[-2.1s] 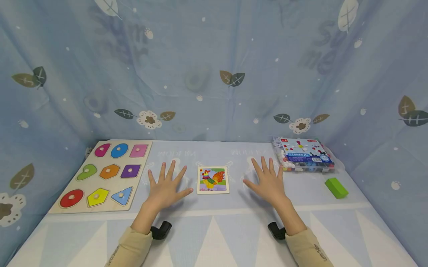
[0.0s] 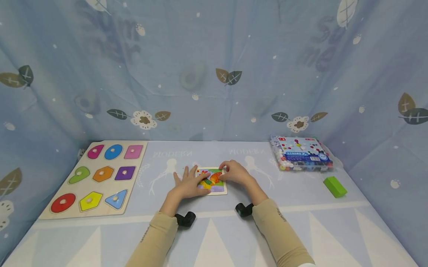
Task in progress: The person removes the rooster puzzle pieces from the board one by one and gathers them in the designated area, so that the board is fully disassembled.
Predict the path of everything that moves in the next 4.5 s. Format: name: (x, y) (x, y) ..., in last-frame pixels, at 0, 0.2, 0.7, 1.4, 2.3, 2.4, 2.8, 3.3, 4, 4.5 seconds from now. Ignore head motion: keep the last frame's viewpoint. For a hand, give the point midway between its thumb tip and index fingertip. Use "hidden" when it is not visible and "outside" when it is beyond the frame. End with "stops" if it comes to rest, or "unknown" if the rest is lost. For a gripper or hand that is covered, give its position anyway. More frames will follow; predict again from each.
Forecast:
green and orange tail-tip corner puzzle piece: (217, 173) (218, 172) (218, 173) (219, 170) (234, 167) (236, 167) (245, 167) (253, 166) (259, 169) (262, 169)
right hand: (217, 175) (217, 175) (217, 174) (216, 170) (234, 164) (237, 164) (246, 164) (254, 164) (260, 166) (263, 167)

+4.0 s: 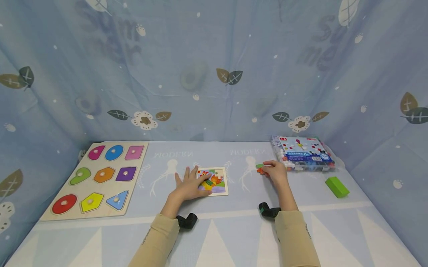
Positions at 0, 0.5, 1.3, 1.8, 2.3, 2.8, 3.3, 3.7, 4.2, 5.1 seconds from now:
right hand: (261, 166) (265, 167) (266, 168) (257, 162) (244, 160) (232, 161) (224, 164) (217, 167) (213, 175) (214, 168)

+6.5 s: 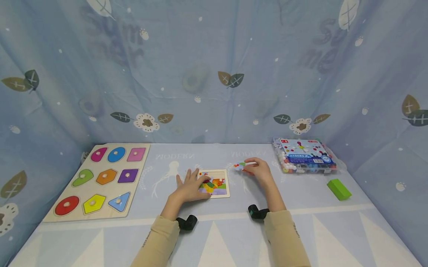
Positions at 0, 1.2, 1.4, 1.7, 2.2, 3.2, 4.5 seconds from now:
lavender, green and red edge puzzle piece: (239, 167) (254, 171) (255, 171) (254, 171) (254, 172) hidden (254, 172)
left hand: (208, 187) (209, 187) (209, 187) (208, 187) (208, 187) (208, 187) (200, 183)
right hand: (243, 165) (257, 168) (258, 170) (257, 170) (257, 169) (241, 162) (215, 166)

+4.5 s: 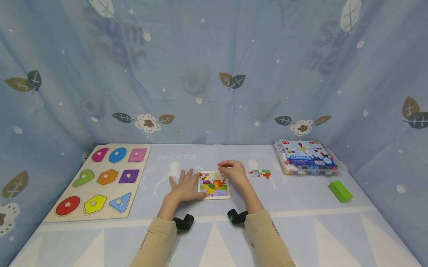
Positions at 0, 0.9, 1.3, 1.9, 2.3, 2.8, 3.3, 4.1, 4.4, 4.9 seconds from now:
rooster head corner puzzle piece: (205, 177) (204, 176) (202, 175) (206, 170) (216, 168) (225, 167) (234, 166) (244, 171) stops
right hand: (216, 167) (206, 180) (205, 178) (207, 169) (215, 167) (225, 166) (234, 165) (246, 169) stops

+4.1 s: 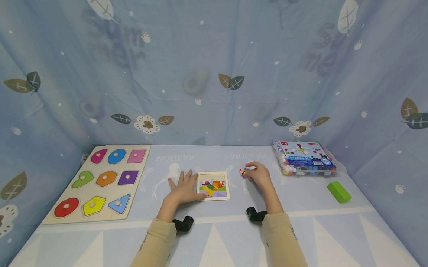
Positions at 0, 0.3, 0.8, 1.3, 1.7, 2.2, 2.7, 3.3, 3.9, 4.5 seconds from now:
right hand: (245, 169) (244, 171) (244, 170) (235, 167) (228, 169) (222, 177) (221, 183) stops

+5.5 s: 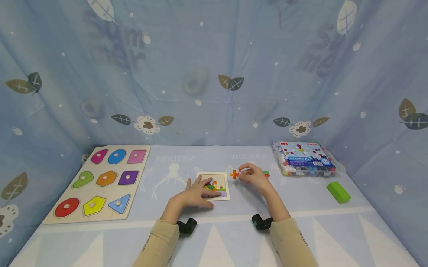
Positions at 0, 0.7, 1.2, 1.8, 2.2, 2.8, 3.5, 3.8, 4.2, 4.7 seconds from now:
orange tail feather edge puzzle piece: (235, 174) (259, 175) (266, 181) (267, 183) stops
right hand: (237, 173) (261, 172) (267, 181) (268, 182) (268, 179) (261, 173) (239, 172) (231, 173) (219, 177) (209, 185)

